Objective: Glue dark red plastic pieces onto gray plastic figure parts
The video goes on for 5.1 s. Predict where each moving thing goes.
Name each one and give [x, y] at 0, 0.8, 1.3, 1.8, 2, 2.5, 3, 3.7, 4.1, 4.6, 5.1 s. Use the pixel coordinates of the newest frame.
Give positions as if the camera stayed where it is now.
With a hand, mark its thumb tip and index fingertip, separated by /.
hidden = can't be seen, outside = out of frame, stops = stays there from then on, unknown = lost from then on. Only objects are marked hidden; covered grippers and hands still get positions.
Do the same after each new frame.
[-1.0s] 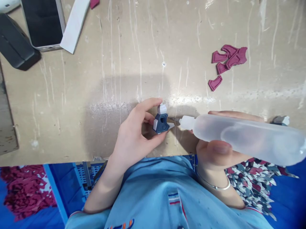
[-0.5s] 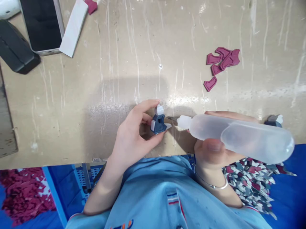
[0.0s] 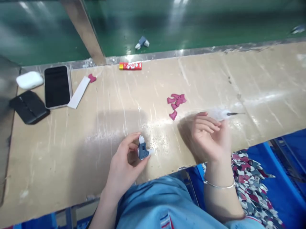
translucent glue bottle with needle tip: [216, 116] [224, 112] stops
gray plastic figure part: [143, 149] [144, 150] [141, 147] [140, 149] [141, 149] [140, 153] [140, 160] [142, 163] [142, 161] [144, 158] [150, 157]
dark red plastic piece: [179, 101] [179, 103] [142, 149] [141, 151] [141, 150] [140, 157] [135, 160] [137, 163] [138, 161] [139, 159] [147, 164]
left hand: [143, 153]/[139, 135] [144, 154]/[139, 137] [141, 155]/[138, 135] [141, 155]/[140, 137] [141, 155]/[140, 137] [146, 166]/[142, 144] [143, 165]/[137, 145] [148, 168]/[141, 148] [145, 165]/[142, 145] [146, 163]/[140, 142] [152, 164]/[142, 147]
right hand: [217, 114]/[212, 112] [175, 103]/[179, 104] [150, 158]/[139, 160] [151, 160]/[136, 159] [148, 160]/[138, 162] [146, 161]/[139, 168] [145, 168]/[153, 156] [147, 172]/[154, 170] [147, 170]/[156, 167] [149, 168]/[156, 166] [146, 161]/[146, 154]

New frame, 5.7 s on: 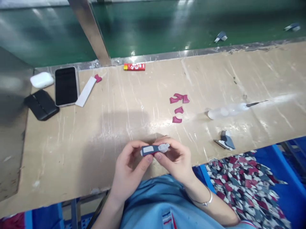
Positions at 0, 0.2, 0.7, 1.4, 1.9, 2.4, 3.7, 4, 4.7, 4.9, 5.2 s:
translucent glue bottle with needle tip: [227, 111] [227, 111] [227, 111] [227, 111] [227, 111] [227, 111] [227, 111] [227, 111] [237, 106] [213, 118] [192, 140]
gray plastic figure part: [154, 149] [154, 146] [162, 158] [161, 167] [162, 170] [177, 161] [232, 138] [228, 148] [222, 148] stops
gray plastic figure part: [221, 38] [221, 38] [221, 38] [221, 38] [221, 38] [221, 38] [177, 110] [176, 140] [157, 142] [155, 144] [147, 143]
dark red plastic piece: [154, 154] [151, 149] [160, 152] [159, 161] [159, 163] hidden hidden [220, 146] [220, 147] stops
left hand: [155, 151]/[150, 147] [153, 147]/[148, 147] [158, 164]/[155, 154] [157, 167]/[153, 169] [162, 170]/[153, 174] [165, 165]/[162, 159] [141, 112]/[127, 113] [147, 148]/[134, 141] [144, 141]/[140, 126] [151, 145]/[139, 129] [155, 148]/[145, 129]
right hand: [152, 151]/[152, 147] [153, 151]/[152, 141] [156, 162]/[157, 154] [154, 179]/[161, 165] [158, 186]/[162, 168] [166, 173]/[165, 158] [221, 144]/[218, 139] [227, 153]/[219, 157] [249, 102]/[236, 102] [238, 113]/[204, 120] [185, 147]/[175, 130]

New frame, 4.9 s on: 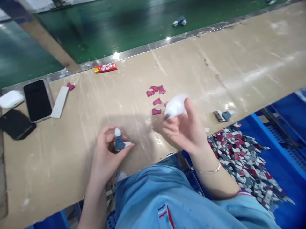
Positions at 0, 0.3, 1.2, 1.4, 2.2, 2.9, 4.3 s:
translucent glue bottle with needle tip: [176, 106] [160, 130] [148, 143] [142, 147] [149, 144] [153, 143] [183, 105]
gray plastic figure part: [120, 142] [126, 142] [128, 142] [128, 142] [129, 142] [128, 142] [124, 144]
left hand: [132, 143]/[119, 130] [137, 145]/[124, 129] [138, 145]/[126, 129] [135, 148]/[126, 128] [137, 145]/[127, 128] [138, 146]/[126, 129] [132, 145]/[122, 131]
right hand: [186, 98]/[169, 110] [152, 138]/[147, 124] [141, 153]/[137, 132] [138, 160]/[133, 137] [145, 157]/[138, 135] [154, 152]/[144, 132] [185, 102]/[178, 102]

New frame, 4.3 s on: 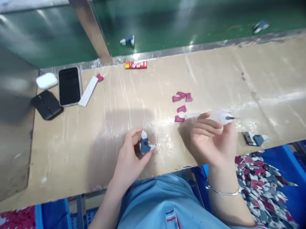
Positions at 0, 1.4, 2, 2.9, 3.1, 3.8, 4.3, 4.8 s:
translucent glue bottle with needle tip: [218, 118] [231, 111] stops
gray plastic figure part: [145, 145] [150, 150] [149, 150] [150, 147] [149, 149] [151, 146] [155, 148] [158, 156]
dark red plastic piece: [179, 119] [180, 138] [150, 152] [150, 150] [147, 151] [150, 150] [153, 153] [156, 157]
left hand: [150, 147]/[142, 131] [155, 156]/[148, 135] [154, 159]/[147, 136] [154, 157]/[145, 133] [153, 153]/[144, 131] [151, 152]/[146, 135] [153, 154]/[149, 145] [156, 153]/[151, 145]
right hand: [217, 115]/[210, 113] [176, 137]/[176, 141] [155, 160]/[145, 164] [156, 159]/[151, 163] [155, 158]/[162, 156] [153, 155]/[155, 141] [153, 152]/[153, 146] [153, 161]/[153, 147]

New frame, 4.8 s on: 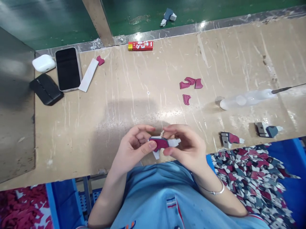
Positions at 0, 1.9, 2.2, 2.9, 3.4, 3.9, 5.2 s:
translucent glue bottle with needle tip: [245, 99] [245, 99] [245, 99] [245, 99] [257, 91] [236, 78] [204, 136]
gray plastic figure part: [162, 144] [222, 131] [219, 136] hidden hidden [252, 140] [252, 140]
gray plastic figure part: [168, 17] hidden outside [147, 135] [158, 135] [157, 135] [148, 134]
dark red plastic piece: [160, 144] [220, 128] [214, 130] hidden hidden [254, 139] [254, 139]
left hand: [161, 139]/[154, 133] [152, 13]/[127, 7] [142, 23]/[131, 20] [148, 134]/[139, 121] [159, 140]/[152, 119] [158, 142]/[152, 120] [159, 141]/[150, 118]
right hand: [157, 147]/[157, 134] [214, 138]/[224, 132] [204, 139]/[215, 139] [220, 135]/[224, 129] [242, 110]/[235, 99] [216, 90]/[237, 70] [189, 143]/[180, 123]

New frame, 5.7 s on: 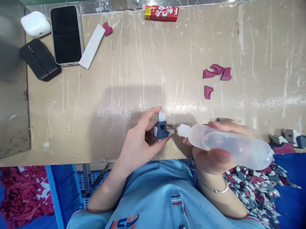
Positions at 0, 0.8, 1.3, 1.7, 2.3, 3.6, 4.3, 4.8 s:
translucent glue bottle with needle tip: [229, 145] [238, 150] [231, 148] [233, 146] outside outside stops
dark red plastic piece: [208, 92] [208, 92] [208, 92] [208, 92] [208, 92] [162, 129] [157, 134] [158, 134]
left hand: [168, 136]/[162, 109] [166, 135]/[162, 109] [168, 138]/[165, 109] [168, 137]/[164, 110] [165, 133]/[157, 111] [161, 137]/[159, 108] [172, 141]/[159, 119] [172, 142]/[162, 123]
right hand: [216, 153]/[201, 127] [235, 154]/[212, 133] [221, 159]/[202, 124] [213, 152]/[198, 125] [214, 120]/[200, 106] [170, 138]/[157, 133] [169, 139]/[176, 142] [168, 141]/[178, 147]

